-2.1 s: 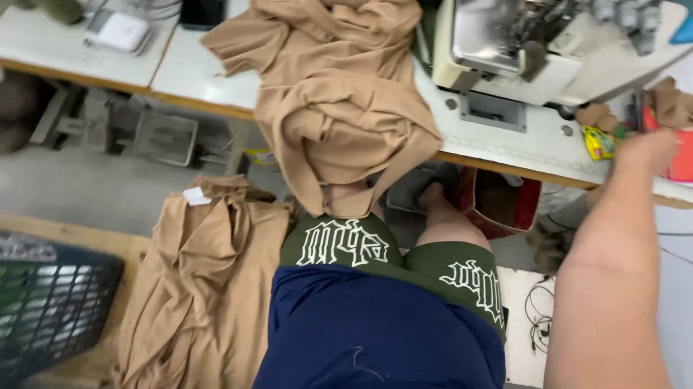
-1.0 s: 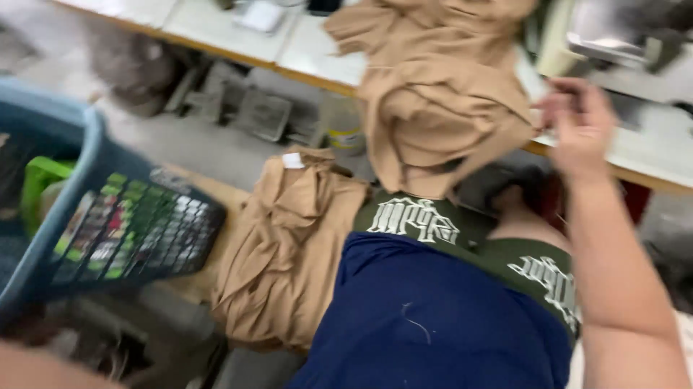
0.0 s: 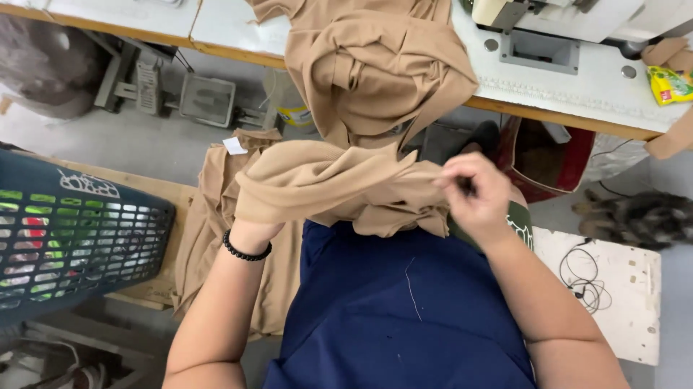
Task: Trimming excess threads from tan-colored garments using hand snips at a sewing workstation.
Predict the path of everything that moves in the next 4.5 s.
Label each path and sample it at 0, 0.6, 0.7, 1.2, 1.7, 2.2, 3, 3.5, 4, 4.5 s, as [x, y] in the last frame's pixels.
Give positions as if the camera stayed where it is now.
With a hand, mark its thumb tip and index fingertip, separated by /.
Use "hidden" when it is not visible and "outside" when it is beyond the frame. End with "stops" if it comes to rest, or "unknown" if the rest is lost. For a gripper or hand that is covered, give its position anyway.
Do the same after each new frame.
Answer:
tan fabric garment: [341, 186] [375, 215] [379, 214] [368, 193] [393, 126] [395, 100] [396, 92] [391, 104] [347, 171] [375, 187]
black thread snips: [466, 186] [408, 111] [363, 152] [456, 183] [481, 80] [458, 68] [459, 66] [482, 98] [420, 178] [457, 172]
left hand: [254, 186]/[271, 143] [376, 269]/[390, 268] [369, 238]/[387, 238] [313, 152]/[311, 158] [341, 59]/[337, 61] [352, 60]/[347, 54] [358, 85]/[354, 54] [345, 107]/[341, 97] [248, 217]/[251, 220] [328, 210]/[333, 205]
right hand: [430, 176]/[439, 174] [376, 117]/[353, 111] [361, 158]/[338, 159] [416, 197]/[425, 186] [445, 79]/[452, 83] [433, 66]/[448, 71] [434, 64]/[447, 65] [444, 107]/[449, 97] [403, 196]/[405, 186] [438, 192]/[437, 169]

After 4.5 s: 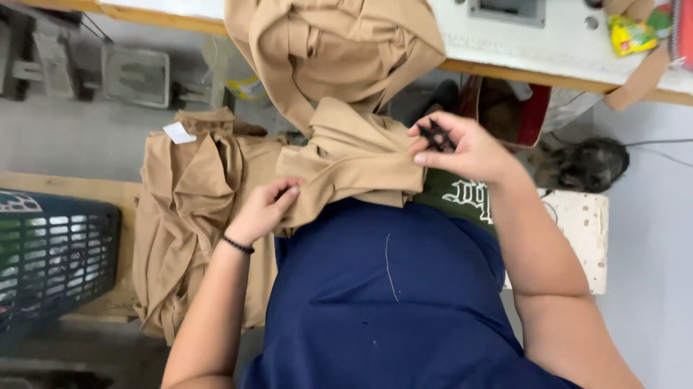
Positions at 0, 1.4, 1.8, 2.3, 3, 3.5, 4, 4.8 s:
tan fabric garment: [349, 160] [344, 151] [342, 147] [341, 158] [335, 148] stops
black thread snips: [435, 136] [359, 192] [384, 169] [410, 146] [393, 176] [381, 184] [387, 200] [401, 160]
left hand: [300, 190]/[305, 184] [335, 193]/[335, 184] [339, 199]/[339, 190] [292, 197]/[298, 191] [357, 183]/[358, 175] [357, 180]/[358, 172] [360, 173]/[362, 170] [362, 182]/[369, 171]
right hand: [417, 160]/[414, 134] [349, 191]/[340, 183] [351, 188]/[347, 193] [392, 161]/[390, 151] [387, 173]/[374, 161] [374, 182]/[363, 171] [376, 171]/[371, 189] [386, 182]/[384, 180]

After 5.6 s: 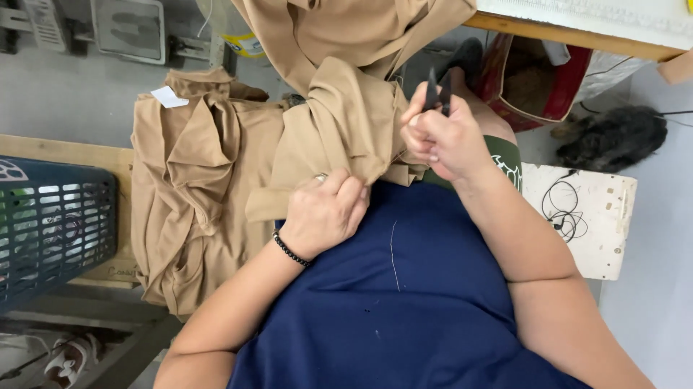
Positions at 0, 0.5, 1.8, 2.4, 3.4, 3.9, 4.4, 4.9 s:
black thread snips: [437, 94] [466, 84] hidden [437, 101] [401, 148] [446, 129] [450, 134] [477, 107]
left hand: [364, 189]/[356, 188] [359, 169]/[363, 167] [340, 163]/[328, 169] [367, 182]/[356, 186] [347, 186]/[338, 177] [329, 179]/[331, 174] [338, 185]/[339, 180] [330, 176]/[331, 177]
right hand: [408, 126]/[403, 120] [433, 109]/[431, 109] [411, 156]/[414, 154] [436, 76]/[457, 113] [358, 167]/[393, 161] [394, 147]/[428, 151] [398, 152]/[431, 156] [427, 115]/[456, 121]

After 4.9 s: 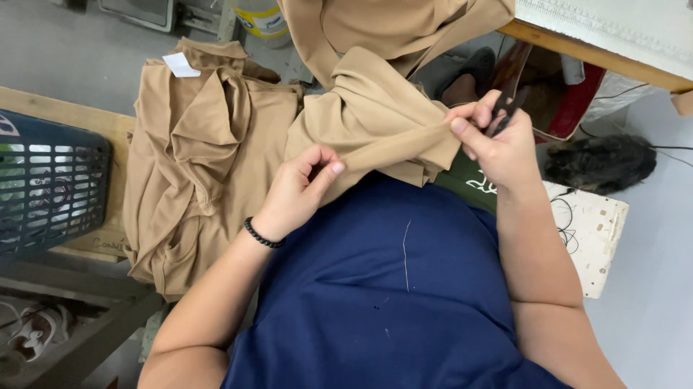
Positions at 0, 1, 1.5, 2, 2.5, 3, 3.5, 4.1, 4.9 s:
black thread snips: [502, 113] [393, 182] [394, 185] [395, 187] [396, 186] [394, 176] [425, 163] [423, 136] [458, 92]
left hand: [344, 166]/[344, 167] [356, 173]/[360, 169] [362, 174]/[366, 170] [357, 169]/[363, 166] [358, 167]/[364, 165] [367, 172]/[371, 170] [383, 175]/[380, 174] [369, 185]/[379, 181] [366, 190]/[371, 161]
right hand: [450, 116]/[478, 125] [379, 180]/[369, 167] [393, 163]/[382, 175] [383, 184]/[374, 168] [384, 184]/[373, 167] [386, 173]/[385, 187] [403, 173]/[402, 163] [393, 150]/[394, 158] [436, 111]/[430, 107]

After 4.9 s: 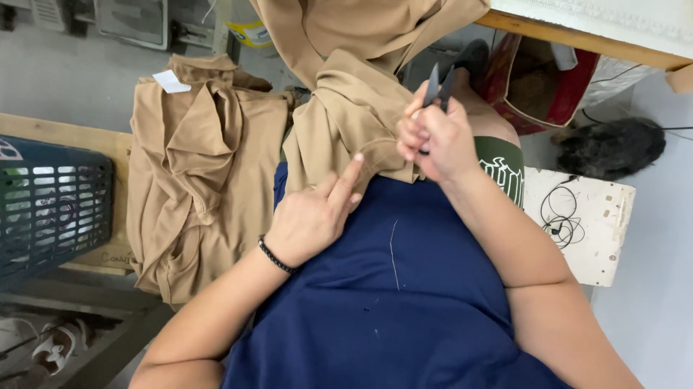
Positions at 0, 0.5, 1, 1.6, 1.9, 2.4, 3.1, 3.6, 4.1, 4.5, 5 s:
tan fabric garment: [349, 124] [356, 116] [354, 141] [355, 128] [358, 126] [359, 124] [357, 128] [358, 124] [359, 123] [351, 126] [345, 125]
black thread snips: [437, 90] [364, 166] [444, 138] [391, 193] [385, 185] [386, 186] [433, 159] [396, 170] [383, 155] [396, 142] [400, 111]
left hand: [352, 193]/[356, 164] [339, 191]/[325, 166] [346, 202]/[338, 195] [339, 176]/[347, 168] [345, 179]/[354, 169] [352, 183]/[357, 171] [363, 180]/[366, 173] [364, 188]/[365, 183] [343, 184]/[348, 182] [350, 192]/[356, 185] [354, 176]/[358, 157]
right hand: [418, 110]/[412, 106] [348, 192]/[350, 179] [406, 157]/[407, 150] [378, 191]/[368, 178] [375, 187]/[360, 173] [374, 188]/[360, 171] [432, 131]/[422, 150] [380, 173]/[380, 177] [362, 170]/[360, 172] [379, 162]/[372, 160] [378, 130]/[370, 125]

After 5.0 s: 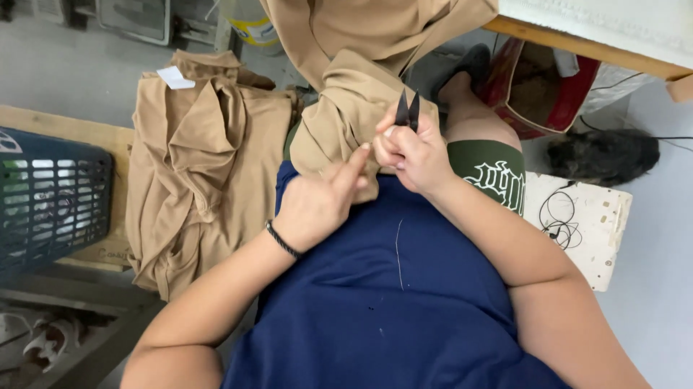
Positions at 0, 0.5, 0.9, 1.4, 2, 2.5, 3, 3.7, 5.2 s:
tan fabric garment: [352, 124] [349, 135] [352, 135] [359, 132] [358, 137] [358, 134] [352, 135] [355, 129] [343, 145]
black thread snips: [407, 112] [421, 94] [438, 75] [461, 62] [497, 30] [520, 12] [529, 19] hidden hidden
left hand: [360, 176]/[364, 157] [341, 203]/[333, 203] [333, 203]/[319, 212] [333, 206]/[319, 214] [327, 204]/[323, 187] [311, 196]/[297, 203] [302, 207]/[290, 211] [317, 190]/[321, 187] [308, 211]/[302, 208]
right hand: [385, 131]/[376, 125] [404, 117]/[399, 111] [423, 104]/[421, 100] [447, 94]/[451, 95] [479, 66]/[480, 58] [503, 52]/[502, 45] [504, 64]/[507, 60] [370, 155]/[372, 159] [401, 109]/[401, 117]

